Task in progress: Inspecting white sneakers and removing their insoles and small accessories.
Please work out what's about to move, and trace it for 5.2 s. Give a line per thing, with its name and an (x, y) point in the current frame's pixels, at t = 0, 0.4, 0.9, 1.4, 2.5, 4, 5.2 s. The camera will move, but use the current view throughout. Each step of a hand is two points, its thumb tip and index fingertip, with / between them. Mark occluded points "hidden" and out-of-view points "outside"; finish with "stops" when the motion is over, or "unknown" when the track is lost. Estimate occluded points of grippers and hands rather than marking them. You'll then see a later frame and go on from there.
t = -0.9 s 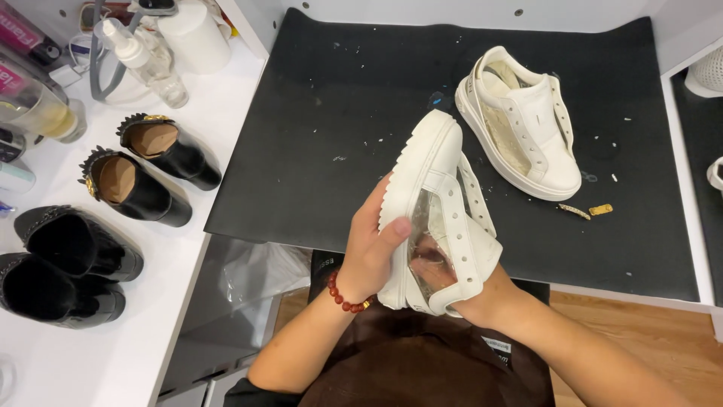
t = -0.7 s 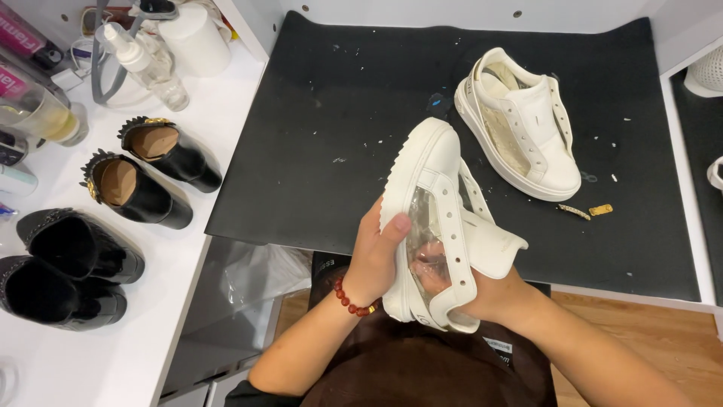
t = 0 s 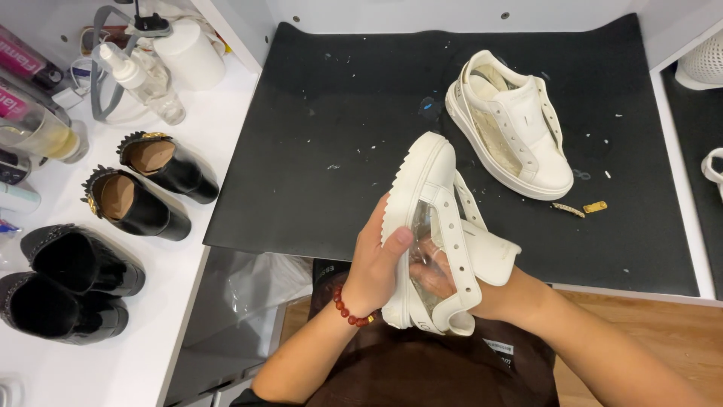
white sneaker with clear side panels: (435, 235) (440, 235) (437, 237) (413, 229) (402, 233) (432, 266) (436, 323)
left hand: (405, 230)/(411, 188) (415, 238)/(416, 185) (402, 242)/(416, 187) (360, 197)/(407, 193) (349, 188)/(404, 180) (371, 265)/(392, 215) (393, 286)/(408, 261)
right hand: (418, 270)/(421, 260) (428, 280)/(433, 277) (415, 285)/(419, 281) (406, 303)/(402, 291) (441, 332)/(416, 302) (488, 296)/(453, 275) (464, 339)/(452, 331)

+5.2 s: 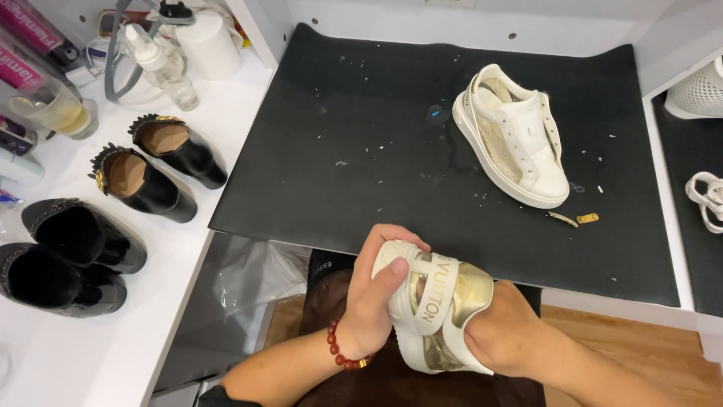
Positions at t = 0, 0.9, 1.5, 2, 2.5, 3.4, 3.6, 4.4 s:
white sneaker with clear side panels: (435, 308) (448, 343) (447, 354) (440, 338) (433, 333) (429, 301) (432, 302) (402, 156)
left hand: (399, 264)/(413, 245) (424, 372)/(430, 313) (429, 382)/(435, 329) (413, 354)/(421, 306) (401, 321)/(412, 284) (395, 225)/(409, 223) (398, 222)/(414, 220) (328, 108)/(355, 102)
right hand: (459, 328)/(448, 319) (436, 371)/(429, 322) (433, 385)/(430, 334) (438, 372)/(432, 340) (442, 364)/(424, 338) (431, 345)/(423, 307) (430, 342)/(422, 318) (417, 238)/(447, 164)

